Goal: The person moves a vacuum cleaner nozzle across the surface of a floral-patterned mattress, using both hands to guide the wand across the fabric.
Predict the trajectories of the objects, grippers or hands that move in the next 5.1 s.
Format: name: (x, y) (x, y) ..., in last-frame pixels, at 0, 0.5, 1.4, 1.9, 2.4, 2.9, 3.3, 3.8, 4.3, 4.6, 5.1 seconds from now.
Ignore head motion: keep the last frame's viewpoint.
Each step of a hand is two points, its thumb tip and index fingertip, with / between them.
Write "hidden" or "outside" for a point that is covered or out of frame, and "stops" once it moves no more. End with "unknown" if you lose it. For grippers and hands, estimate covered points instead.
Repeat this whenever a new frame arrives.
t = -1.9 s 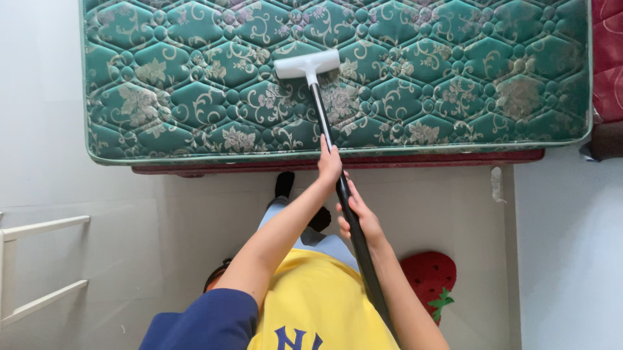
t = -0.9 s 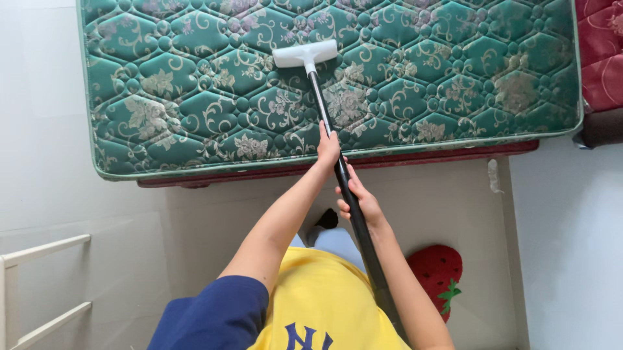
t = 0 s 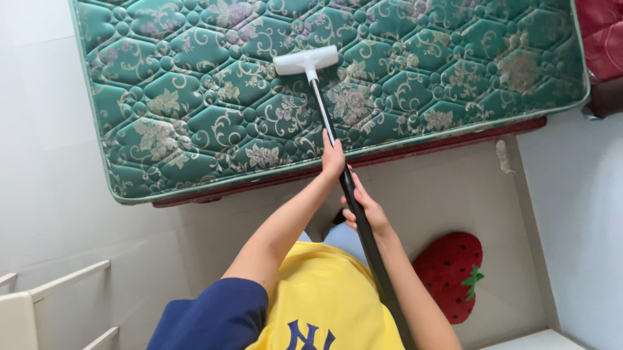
black vacuum wand with white nozzle: (342, 167) (351, 192) (347, 194) (363, 244) (350, 223) (370, 265) (357, 225) (384, 267) (365, 211) (376, 261) (369, 235)
left hand: (338, 141)/(325, 129) (349, 171)/(334, 158) (343, 167)/(328, 155) (360, 220)/(344, 205) (344, 192)/(329, 178) (365, 234)/(350, 218) (351, 195)/(336, 180) (380, 240)/(363, 223) (361, 182)/(347, 167) (374, 233)/(358, 215) (365, 203)/(349, 188)
right hand: (358, 189)/(355, 172) (373, 226)/(368, 207) (367, 221)/(362, 202) (389, 282)/(381, 259) (370, 255)/(363, 235) (393, 306)/(385, 281) (378, 259)/(371, 238) (408, 309)/(399, 286) (384, 243)/(379, 223) (400, 304)/(393, 280) (390, 271)/(384, 249)

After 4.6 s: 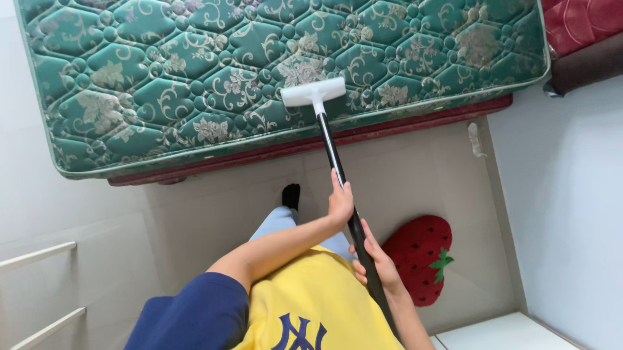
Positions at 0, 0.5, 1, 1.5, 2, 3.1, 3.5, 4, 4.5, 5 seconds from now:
black vacuum wand with white nozzle: (349, 206) (342, 185) (359, 236) (342, 189) (353, 194) (359, 205) (343, 171) (359, 222) (348, 182) (359, 197)
left hand: (347, 182)/(331, 167) (338, 157)/(324, 144) (354, 212)/(338, 196) (339, 162)/(325, 147) (349, 169)/(335, 151) (355, 179)/(339, 161) (340, 145)/(326, 127) (356, 199)/(339, 180) (347, 156)/(332, 139) (357, 176)/(342, 159)
right hand: (369, 240)/(364, 221) (361, 212)/(356, 194) (382, 272)/(375, 251) (357, 207)/(352, 190) (376, 243)/(371, 221) (384, 251)/(378, 230) (354, 188)/(352, 169) (374, 245)/(368, 225) (361, 199)/(358, 181) (374, 217)/(369, 201)

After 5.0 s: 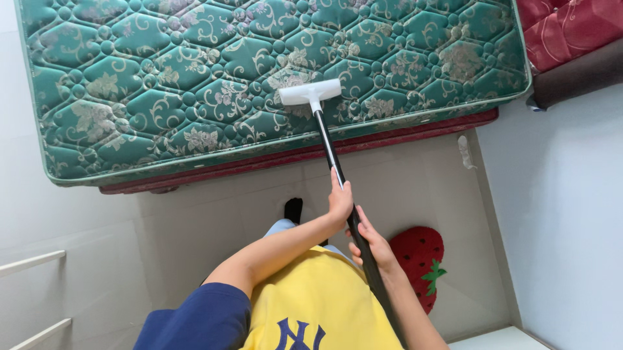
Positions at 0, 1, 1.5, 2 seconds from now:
black vacuum wand with white nozzle: (349, 204) (362, 245) (369, 259) (375, 272)
left hand: (346, 184)/(332, 167) (358, 219)/(342, 202) (363, 231)/(347, 214) (369, 245)/(352, 227)
right hand: (363, 224)/(358, 208) (378, 269)/(372, 248) (385, 285)/(379, 262) (392, 300)/(384, 277)

